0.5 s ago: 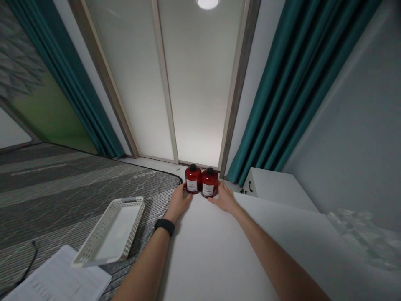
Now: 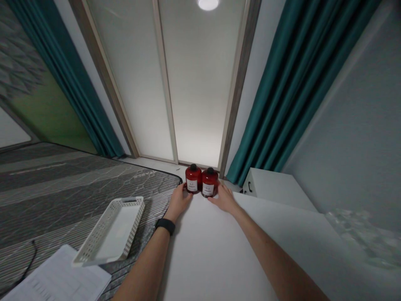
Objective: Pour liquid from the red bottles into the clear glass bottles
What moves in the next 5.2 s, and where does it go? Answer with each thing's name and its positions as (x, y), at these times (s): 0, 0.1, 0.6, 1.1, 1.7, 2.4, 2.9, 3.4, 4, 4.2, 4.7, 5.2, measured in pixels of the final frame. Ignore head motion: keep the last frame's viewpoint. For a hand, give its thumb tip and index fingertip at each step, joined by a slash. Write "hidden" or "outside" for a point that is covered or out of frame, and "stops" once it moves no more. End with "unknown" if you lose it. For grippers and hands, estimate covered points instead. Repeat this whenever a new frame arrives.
left hand: (191, 193)/(189, 184) (191, 194)/(190, 184) (184, 194)/(185, 189) (202, 199)/(205, 199) (236, 232)/(241, 234) (241, 255)/(246, 258) (240, 254)/(245, 258) (241, 255)/(245, 260) (243, 259)/(249, 264) (245, 262)/(250, 265) (246, 267)/(251, 268) (247, 269)/(251, 266)
right hand: (210, 197)/(213, 180) (210, 198)/(213, 180) (214, 199)/(222, 176) (227, 208)/(226, 191) (254, 240)/(247, 225) (276, 268)/(264, 253) (282, 265)/(271, 249) (280, 265)/(268, 251) (278, 266)/(266, 252) (277, 270)/(264, 255) (273, 275)/(261, 261) (273, 276)/(261, 260)

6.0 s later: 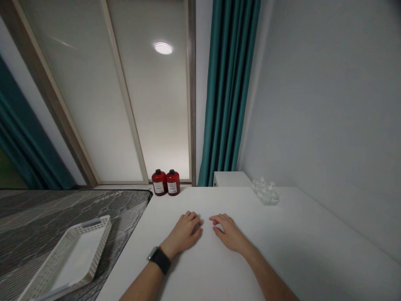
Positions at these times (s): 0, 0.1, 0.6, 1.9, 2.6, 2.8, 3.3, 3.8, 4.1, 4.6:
clear square glass bottle: (270, 198) (270, 198) (270, 198) (268, 195) (212, 211) (205, 222) (207, 230) (206, 228) (209, 229) (211, 231)
white pump dispenser top: hidden hidden hidden hidden (212, 200) (205, 212) (205, 220) (206, 219) (209, 220) (211, 219)
left hand: (199, 230)/(202, 228) (199, 230)/(203, 228) (200, 230)/(203, 227) (200, 229)/(203, 225) (199, 216)/(200, 206) (202, 218)/(204, 211) (207, 224)/(210, 222) (208, 231)/(205, 216) (207, 239)/(206, 220) (208, 240)/(206, 222)
right hand: (216, 227)/(208, 222) (215, 227)/(208, 222) (216, 228)/(209, 222) (263, 196)/(273, 191) (211, 220)/(211, 203) (206, 234)/(203, 211) (207, 245)/(209, 205) (207, 245)/(209, 206) (208, 242)/(210, 207) (216, 228)/(212, 204)

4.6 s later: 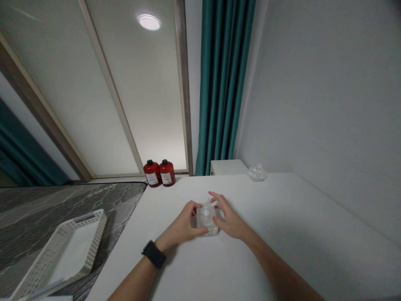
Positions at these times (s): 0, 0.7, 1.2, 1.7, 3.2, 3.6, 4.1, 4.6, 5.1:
white pump dispenser top: (207, 208) (208, 208) (208, 208) (208, 206) (224, 197) (223, 197) (231, 195) (224, 197) (228, 195)
right hand: (213, 218)/(208, 194) (209, 216)/(211, 190) (206, 220)/(210, 191) (215, 213)/(215, 188) (221, 199)/(225, 183) (220, 198)/(224, 183) (227, 195)/(232, 182) (222, 198)/(226, 185) (223, 195)/(230, 181)

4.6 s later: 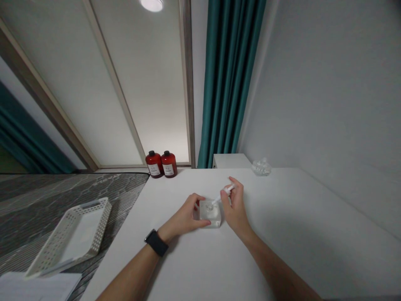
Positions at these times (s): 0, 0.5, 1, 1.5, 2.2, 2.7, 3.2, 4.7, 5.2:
clear square glass bottle: (210, 213) (210, 214) (210, 213) (209, 212) (209, 213) (210, 213) (210, 212) (209, 198) (210, 194)
white pump dispenser top: (226, 191) (230, 189) (233, 196) (231, 194) (230, 191) stops
left hand: (208, 223)/(205, 203) (208, 222)/(206, 203) (208, 222)/(205, 204) (208, 221)/(205, 203) (208, 221)/(206, 203) (208, 221)/(206, 203) (208, 223)/(206, 203) (180, 186)/(182, 186) (158, 187)/(162, 185)
right hand: (223, 191)/(228, 179) (225, 189)/(232, 174) (229, 199)/(228, 185) (226, 197)/(228, 188) (230, 196)/(229, 186) (233, 189)/(231, 180) (214, 223)/(210, 199) (211, 192)/(204, 186) (170, 178)/(163, 171)

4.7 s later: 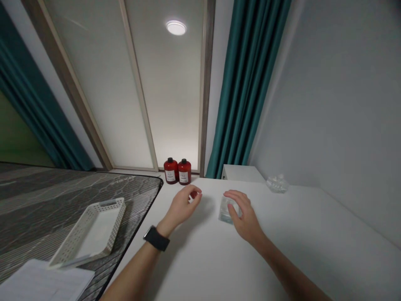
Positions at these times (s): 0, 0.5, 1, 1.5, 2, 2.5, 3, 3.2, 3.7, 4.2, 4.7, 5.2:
red bottle with white label: (184, 172) (184, 172) (184, 172) (184, 175) (183, 185) (198, 207) (211, 213) (213, 212) (209, 218) stops
black bottle cap: (184, 161) (184, 161) (184, 161) (185, 165) (187, 177) (207, 205) (223, 210) (225, 209) (222, 216) stops
left hand: (200, 195)/(201, 195) (177, 193)/(181, 192) (176, 195)/(181, 193) (173, 193)/(177, 190) (182, 196)/(176, 181) (202, 219)/(200, 194) (214, 231)/(216, 200) (216, 230)/(219, 200) (215, 233)/(215, 203) stops
right hand: (230, 204)/(223, 197) (189, 185)/(183, 178) (185, 166)/(186, 158) (184, 167)/(181, 164) (185, 179)/(181, 178) (203, 207)/(202, 204) (223, 212)/(219, 208) (224, 211)/(221, 207) (219, 216)/(216, 213) (225, 222)/(218, 211) stops

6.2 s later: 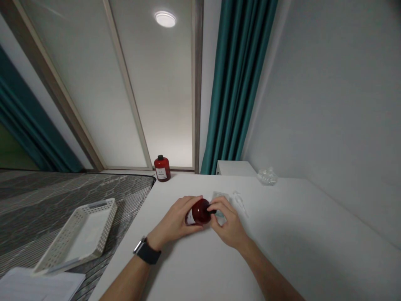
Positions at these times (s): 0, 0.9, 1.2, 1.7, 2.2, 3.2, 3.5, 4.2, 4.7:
red bottle with white label: (199, 212) (193, 208) (192, 207) (193, 206) (192, 206) (194, 207) stops
clear square glass bottle: (221, 204) (221, 204) (221, 204) (221, 204) (221, 204) (220, 204) (219, 204) (217, 213) (219, 212)
black bottle cap: (212, 211) (211, 207) (222, 212) (250, 204) stops
left hand: (203, 227)/(204, 198) (196, 213)/(191, 191) (196, 211)/(191, 190) (196, 209)/(190, 189) (195, 208)/(190, 189) (201, 211)/(190, 189) (202, 209)/(193, 192) (203, 213)/(194, 194) (203, 216)/(194, 193)
right hand: (215, 215)/(207, 212) (212, 209)/(213, 209) (225, 215)/(225, 217) (253, 206)/(249, 196) (254, 207)/(250, 198) (216, 211)/(221, 193) (215, 212)/(221, 193) (211, 226)/(219, 199) (210, 224)/(220, 199)

